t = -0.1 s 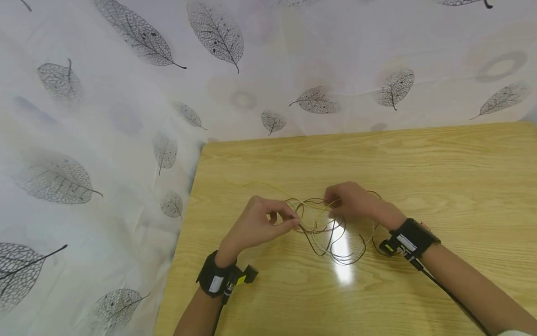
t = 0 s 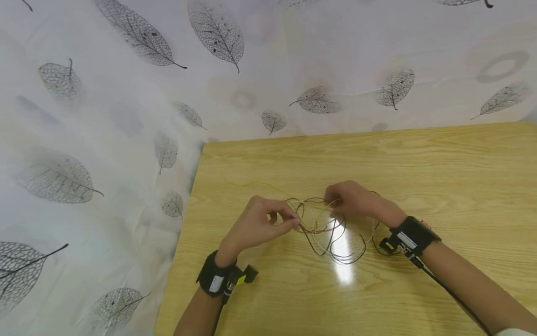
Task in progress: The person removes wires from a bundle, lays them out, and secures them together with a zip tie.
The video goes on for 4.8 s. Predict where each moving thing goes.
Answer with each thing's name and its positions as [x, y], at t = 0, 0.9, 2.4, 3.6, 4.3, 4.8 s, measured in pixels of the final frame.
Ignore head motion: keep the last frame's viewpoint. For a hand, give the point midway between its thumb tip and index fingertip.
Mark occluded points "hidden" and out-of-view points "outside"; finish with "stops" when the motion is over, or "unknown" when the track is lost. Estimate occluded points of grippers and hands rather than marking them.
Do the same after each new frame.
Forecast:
black zip tie: [321, 254] [323, 256] hidden [288, 236] [316, 259] [303, 271]
right hand: [330, 210] [326, 214] [333, 202] [329, 209] [328, 232] [328, 229]

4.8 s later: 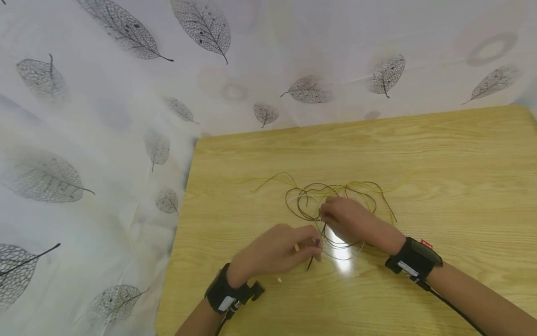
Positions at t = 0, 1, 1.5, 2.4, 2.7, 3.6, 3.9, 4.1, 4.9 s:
black zip tie: [297, 262] [280, 280] [285, 240] [344, 131] [337, 136] [323, 162] [323, 169] [325, 170] [325, 177]
right hand: [322, 220] [322, 220] [322, 219] [339, 131] [336, 131] [321, 154] [322, 158] [325, 160] [326, 168]

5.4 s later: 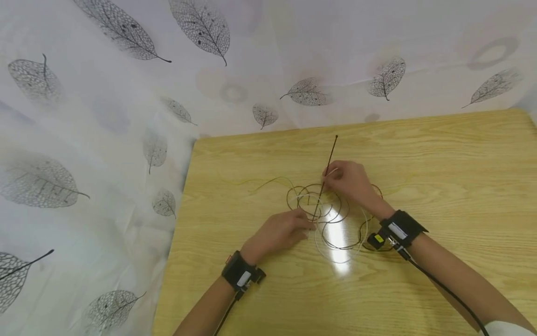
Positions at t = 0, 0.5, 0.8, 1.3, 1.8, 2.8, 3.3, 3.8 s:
black zip tie: [322, 186] [320, 194] [320, 200] [319, 199] [318, 204] [317, 204] [316, 204] [319, 201]
left hand: [312, 234] [309, 244] [310, 250] [311, 253] [315, 248] [310, 248] [314, 244] [316, 217]
right hand: [324, 178] [321, 183] [321, 188] [320, 189] stops

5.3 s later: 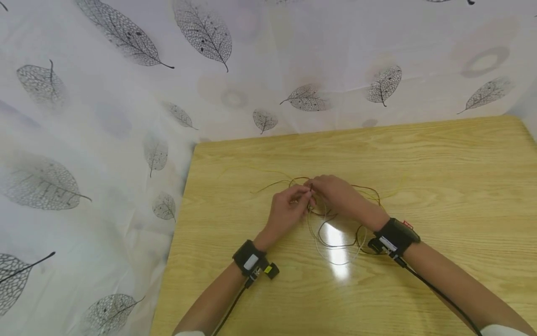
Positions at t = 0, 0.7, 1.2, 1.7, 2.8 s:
black zip tie: [310, 199] [312, 198] [313, 200] [316, 192] [325, 170]
left hand: [311, 195] [309, 193] [312, 193] [314, 200] [314, 211]

